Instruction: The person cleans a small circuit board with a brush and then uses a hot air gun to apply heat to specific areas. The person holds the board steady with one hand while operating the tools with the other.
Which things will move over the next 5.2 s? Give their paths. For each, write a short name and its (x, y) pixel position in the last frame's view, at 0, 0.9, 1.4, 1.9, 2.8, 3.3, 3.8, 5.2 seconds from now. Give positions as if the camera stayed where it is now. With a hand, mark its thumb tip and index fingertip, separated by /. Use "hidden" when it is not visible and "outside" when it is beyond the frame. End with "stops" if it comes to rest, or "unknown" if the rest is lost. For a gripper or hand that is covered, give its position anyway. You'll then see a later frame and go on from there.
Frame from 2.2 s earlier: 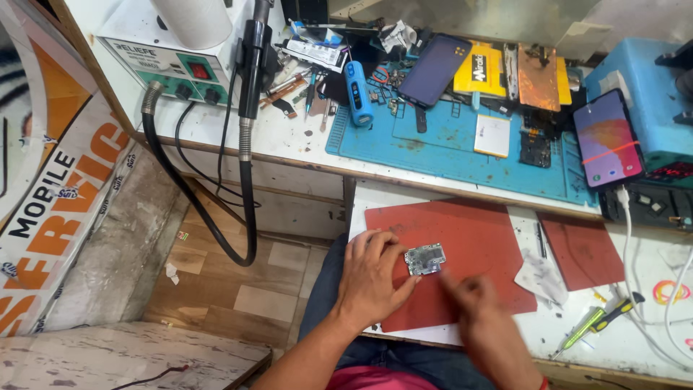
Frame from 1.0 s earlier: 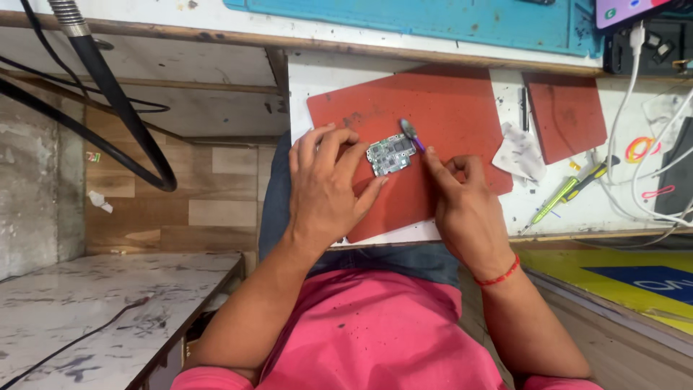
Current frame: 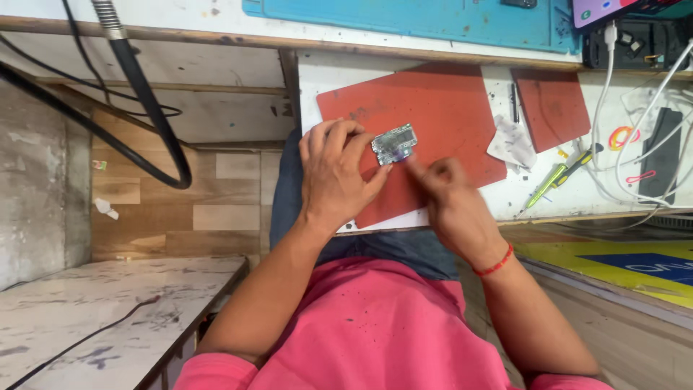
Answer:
small circuit board: (393, 144) (396, 147) (412, 147) (398, 132) (403, 132) (402, 126) (398, 133) (412, 128)
purple-handled brush: (402, 153) (420, 149) (413, 155) (399, 150) (421, 119) (421, 118) (413, 127) (417, 135)
left hand: (386, 165)/(373, 133) (391, 173)/(374, 137) (400, 169)/(386, 147) (383, 159)/(372, 127) (395, 155)/(381, 123) (392, 152)/(378, 117) (385, 159)/(371, 123) (399, 157)/(382, 123)
right hand: (436, 195)/(410, 158) (447, 195)/(431, 160) (455, 179)/(421, 152) (438, 183)/(411, 157) (445, 169)/(429, 135) (444, 167)/(431, 132) (442, 180)/(424, 144) (448, 176)/(423, 141)

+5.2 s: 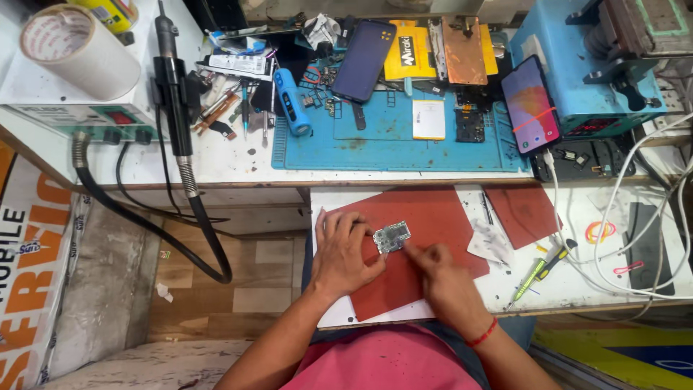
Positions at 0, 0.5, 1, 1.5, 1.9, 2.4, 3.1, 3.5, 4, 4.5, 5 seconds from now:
purple-handled brush: (398, 241) (402, 240) (404, 233) (408, 225) (404, 246) (398, 247) (395, 237) (385, 243) (390, 248) (397, 236) (400, 244)

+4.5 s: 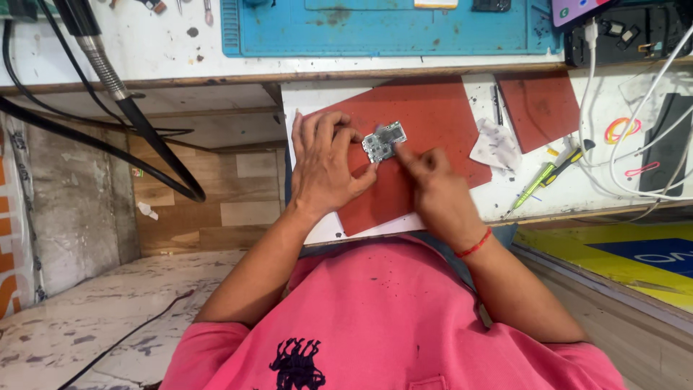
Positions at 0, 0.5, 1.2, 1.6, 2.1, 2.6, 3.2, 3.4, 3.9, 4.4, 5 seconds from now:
purple-handled brush: (390, 142) (392, 151) (377, 157) (394, 138) (389, 154) (390, 153) (402, 145) (390, 164) (395, 156) (397, 138) (377, 137)
right hand: (418, 176)/(397, 145) (418, 182)/(392, 154) (421, 191)/(392, 160) (423, 180)/(405, 146) (421, 186)/(398, 152) (426, 190)/(401, 161) (432, 176)/(409, 147) (425, 194)/(397, 166) (421, 184)/(398, 156) (428, 185)/(411, 153) (404, 181)/(384, 151)

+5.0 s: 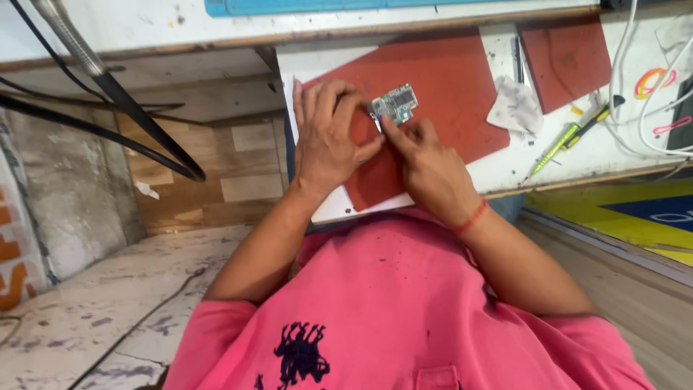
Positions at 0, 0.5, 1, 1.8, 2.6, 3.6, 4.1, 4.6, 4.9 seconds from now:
small circuit board: (393, 105) (396, 116) (386, 105) (388, 109) (385, 111) (388, 122) (394, 112) (391, 113) (391, 117)
purple-handled brush: (382, 113) (387, 130) (384, 118) (408, 92) (388, 116) (381, 138) (386, 124) (382, 125) (399, 124)
left hand: (381, 149)/(363, 115) (384, 144)/(366, 110) (376, 138)/(356, 103) (379, 136)/(359, 104) (377, 142)/(359, 110) (382, 134)/(362, 97) (384, 133)/(366, 98) (381, 139)/(362, 106) (381, 141)/(361, 109)
right hand: (411, 160)/(391, 128) (428, 166)/(399, 136) (422, 155)/(393, 122) (432, 143)/(406, 109) (424, 149)/(399, 111) (420, 152)/(389, 117) (433, 145)/(402, 111) (426, 151)/(397, 118) (430, 149)/(403, 116)

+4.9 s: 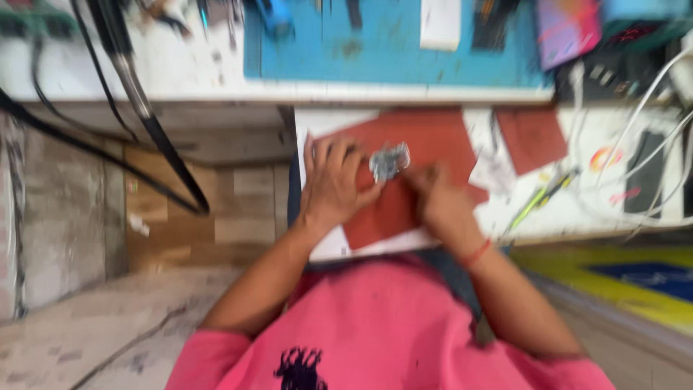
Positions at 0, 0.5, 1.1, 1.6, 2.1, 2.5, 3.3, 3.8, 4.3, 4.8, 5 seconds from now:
small circuit board: (389, 163) (388, 160) (393, 157) (389, 163) (394, 156) (396, 150) (400, 153) (401, 154) (398, 154) stops
purple-handled brush: (395, 169) (401, 143) (393, 167) (402, 163) (389, 168) (391, 158) (389, 163) (394, 164) (396, 162) (397, 161) (404, 157)
left hand: (379, 183)/(362, 154) (381, 181)/(366, 152) (385, 182)/(371, 149) stops
right hand: (423, 192)/(399, 162) (425, 185)/(403, 154) (429, 194)/(406, 164) (424, 188)/(406, 151) (424, 196)/(403, 167) (425, 188)/(402, 158) (418, 191)/(398, 159) (422, 192)/(402, 162) (425, 186)/(405, 156) (423, 186)/(404, 156) (432, 189)/(413, 158)

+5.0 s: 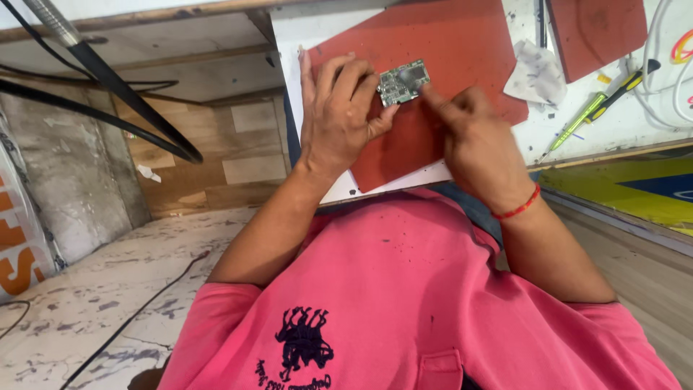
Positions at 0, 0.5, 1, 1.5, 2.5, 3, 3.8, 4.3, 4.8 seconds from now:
purple-handled brush: (415, 81) (413, 55) (417, 54) (417, 47) (409, 55) (417, 60) (403, 77) (395, 86) (397, 88)
right hand: (452, 119)/(427, 81) (442, 107)/(413, 70) (444, 115)/(418, 76) (443, 113)/(414, 73) (436, 116)/(411, 81) (443, 117)/(421, 79) (439, 114)/(412, 75) (438, 117)/(410, 80) (432, 123)/(402, 85)

